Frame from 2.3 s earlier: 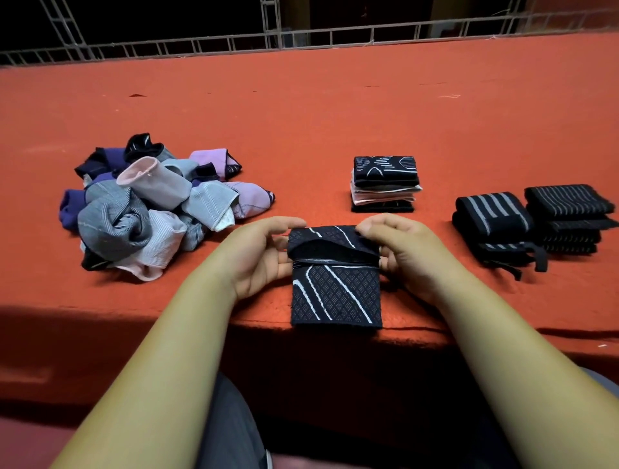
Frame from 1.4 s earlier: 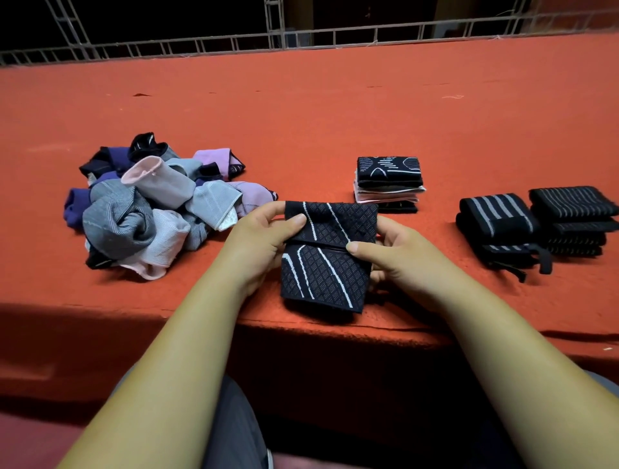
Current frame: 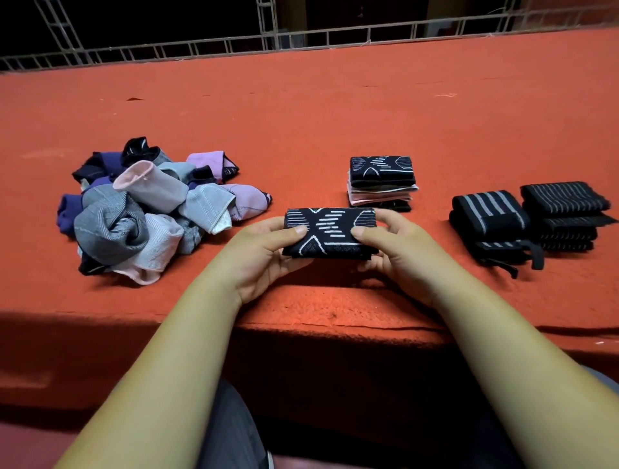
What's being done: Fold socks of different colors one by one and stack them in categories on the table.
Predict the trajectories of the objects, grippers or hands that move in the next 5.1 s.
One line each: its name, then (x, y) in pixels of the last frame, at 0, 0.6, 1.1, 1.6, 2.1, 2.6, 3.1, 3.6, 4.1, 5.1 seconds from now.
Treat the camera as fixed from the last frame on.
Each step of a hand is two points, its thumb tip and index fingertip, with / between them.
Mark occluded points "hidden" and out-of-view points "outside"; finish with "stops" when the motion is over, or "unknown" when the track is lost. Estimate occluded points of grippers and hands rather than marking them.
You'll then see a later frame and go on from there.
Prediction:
black sock with white pattern: (330, 233) (347, 227) (383, 223) (393, 227) (390, 244) (359, 252) stops
light gray patterned sock: (207, 207) (207, 207) (207, 207) (207, 207) (207, 207) (207, 207) (210, 197) (315, 234) (316, 247) (299, 220)
left hand: (305, 233)/(313, 224) (318, 239)/(313, 228) (352, 236)/(352, 227) (362, 241)/(347, 218) (362, 251)/(351, 239) (269, 238)/(255, 222) (232, 221)/(231, 188) (287, 229)/(289, 216) (284, 244)/(284, 245) (222, 222)/(225, 213)
right hand: (353, 234)/(352, 215) (371, 229)/(372, 213) (411, 225)/(412, 214) (418, 234)/(418, 213) (409, 249)/(411, 234) (364, 235)/(357, 237) (328, 253)/(323, 252) (326, 226)/(333, 238) (348, 244)/(340, 252) (377, 213)/(361, 198)

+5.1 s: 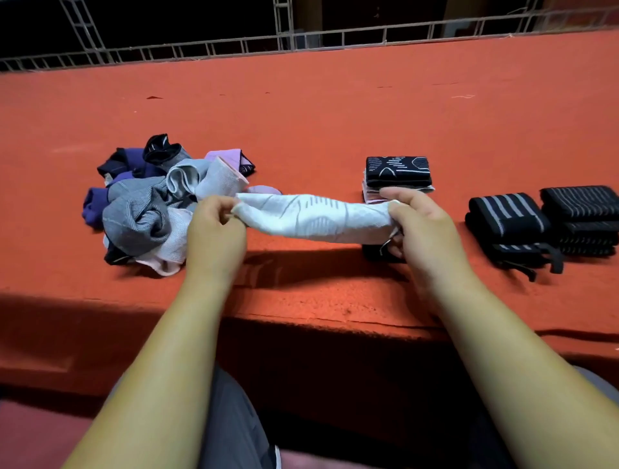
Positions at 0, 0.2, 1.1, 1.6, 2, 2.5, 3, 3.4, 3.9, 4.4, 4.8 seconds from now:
light gray patterned sock: (316, 218) (312, 251) (312, 233) (323, 282) (336, 275) (332, 259) (333, 280) (337, 275) (339, 255) (332, 244) (328, 240)
left hand: (241, 217)/(245, 209) (242, 233)/(250, 193) (298, 198)/(317, 200) (306, 201)/(317, 209) (315, 224)/(318, 233) (305, 230)/(311, 222) (301, 237)/(309, 224) (314, 235)/(318, 244) (317, 236)/(317, 226) (308, 234)/(311, 220) (304, 236)/(309, 221)
right hand: (394, 213)/(379, 198) (376, 211)/(364, 192) (363, 199)/(347, 196) (352, 215)/(351, 220) (375, 200)/(366, 212) (358, 228)/(348, 223) (382, 240)/(356, 235) (359, 244)/(361, 235) (355, 234)/(344, 230) (359, 230)/(348, 218) (362, 224)/(348, 221)

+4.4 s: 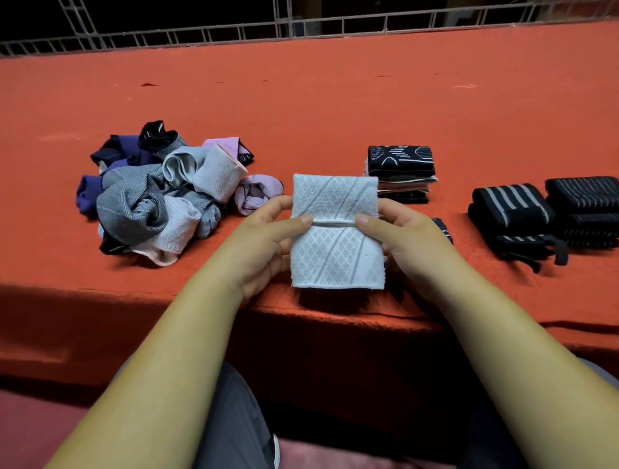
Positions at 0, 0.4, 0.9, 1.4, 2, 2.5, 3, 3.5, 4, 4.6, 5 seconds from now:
light gray patterned sock: (337, 232) (333, 228) (329, 237) (364, 211) (418, 223) (416, 225) (446, 212) stops
black and lilac patterned sock: (258, 193) (258, 193) (258, 193) (258, 193) (258, 193) (258, 193) (263, 190) (308, 201) (347, 223) (352, 237) (339, 191)
left hand: (309, 223)/(312, 209) (305, 225)/(310, 211) (306, 213)/(321, 230) (331, 220)/(311, 201) (378, 223)/(379, 218) (375, 227)/(379, 222) (281, 227)/(272, 211) (300, 195)/(293, 183) (322, 209)/(318, 205) (319, 217)/(323, 223) (230, 177)/(238, 207)
right hand: (361, 219)/(350, 207) (365, 213)/(351, 210) (378, 233)/(346, 218) (387, 215)/(391, 202) (429, 222)/(429, 223) (431, 224)/(426, 222) (392, 228)/(383, 223) (374, 233)/(366, 228) (366, 219)/(372, 207) (364, 224)/(366, 219) (425, 188)/(417, 177)

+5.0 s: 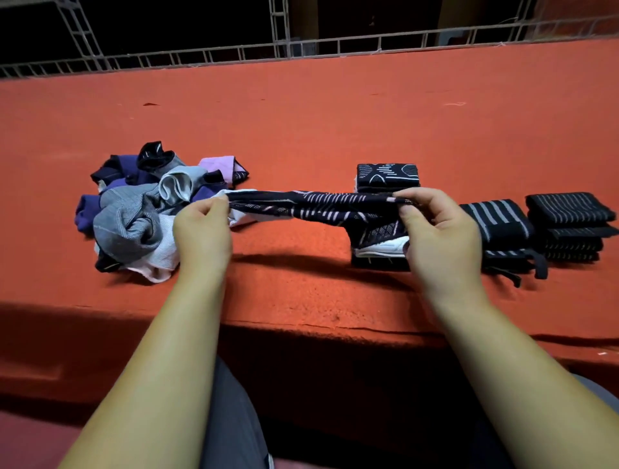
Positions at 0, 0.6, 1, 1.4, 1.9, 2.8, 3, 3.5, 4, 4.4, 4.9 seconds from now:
black and lilac patterned sock: (324, 210) (297, 293) (301, 301) (303, 303) (331, 322) (330, 319) (333, 321) (342, 304) (355, 266) (377, 243) (350, 262)
left hand: (221, 196)/(229, 225) (272, 203)/(278, 202) (291, 206)/(295, 206) (288, 216)/(294, 224) (312, 229)/(323, 237) (294, 218)/(303, 240) (301, 216)/(297, 237) (321, 245)/(322, 237) (331, 265)/(334, 258) (323, 286)/(337, 261) (327, 222)/(336, 226)
right hand: (405, 207)/(397, 196) (335, 245)/(334, 253) (323, 259)/(321, 258) (352, 262)/(342, 260) (362, 249)/(361, 247) (352, 233)/(352, 237) (345, 233)/(342, 225) (351, 239)/(352, 227) (376, 216)/(368, 222) (419, 198)/(405, 199) (377, 220)/(363, 224)

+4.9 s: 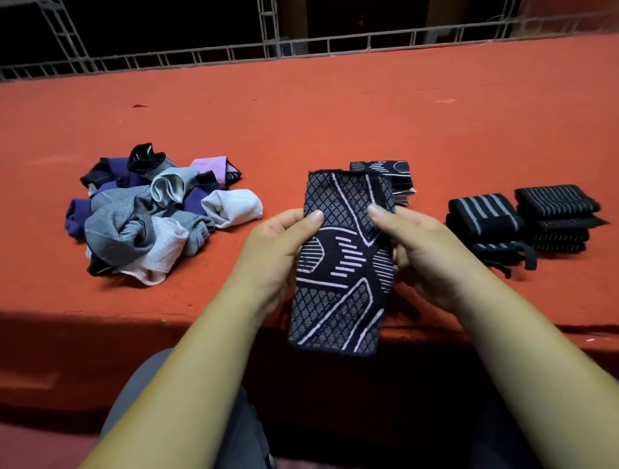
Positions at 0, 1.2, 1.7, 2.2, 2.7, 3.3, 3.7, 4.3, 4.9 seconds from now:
black and lilac patterned sock: (344, 259) (330, 285) (335, 260) (326, 246) (334, 255) (376, 220) (385, 231) (382, 232) (379, 226)
left hand: (321, 221)/(330, 224) (317, 258)/(317, 250) (314, 240)/(318, 245) (307, 238)/(312, 234) (311, 242)/(320, 247) (343, 232)/(347, 217) (359, 233)/(365, 225) (354, 235)/(364, 225) (308, 230)/(319, 228)
right hand: (370, 218)/(356, 221) (350, 253)/(348, 223) (352, 236)/(351, 226) (353, 247)/(341, 225) (368, 245)/(342, 226) (406, 217)/(400, 207) (411, 231)/(399, 222) (418, 231)/(404, 223) (401, 220)/(388, 217)

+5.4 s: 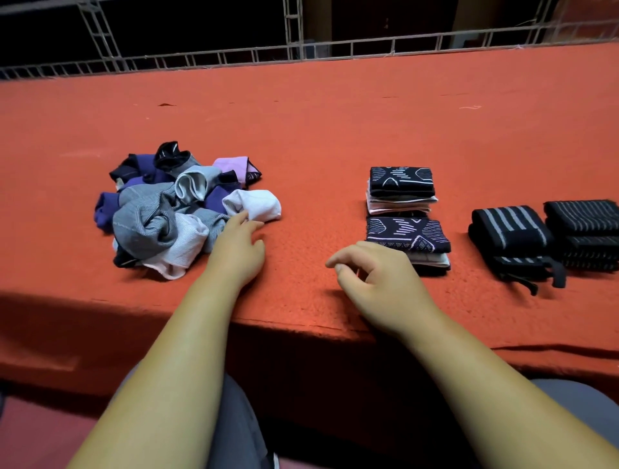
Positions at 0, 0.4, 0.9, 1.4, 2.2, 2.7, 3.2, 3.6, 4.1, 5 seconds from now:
pale pink sock: (253, 204) (256, 207) (299, 234) (323, 258) (335, 221) (314, 285) (319, 289) (332, 305) (337, 320) (347, 303)
left hand: (257, 244)/(260, 226) (269, 240)/(268, 220) (275, 234)/(269, 221) (323, 241)/(316, 235) (251, 227)/(252, 241) (262, 215)/(269, 219) (277, 214)/(288, 212) (279, 238)/(296, 218) (311, 231)/(314, 235) (320, 252)/(323, 250)
right hand: (342, 269)/(329, 268) (340, 277)/(328, 276) (350, 247)/(343, 245) (340, 251)/(345, 255) (408, 203)/(404, 210) (363, 243)/(361, 287) (330, 252)/(341, 237) (340, 251)/(348, 266) (331, 271)/(330, 270) (374, 229)/(364, 231)

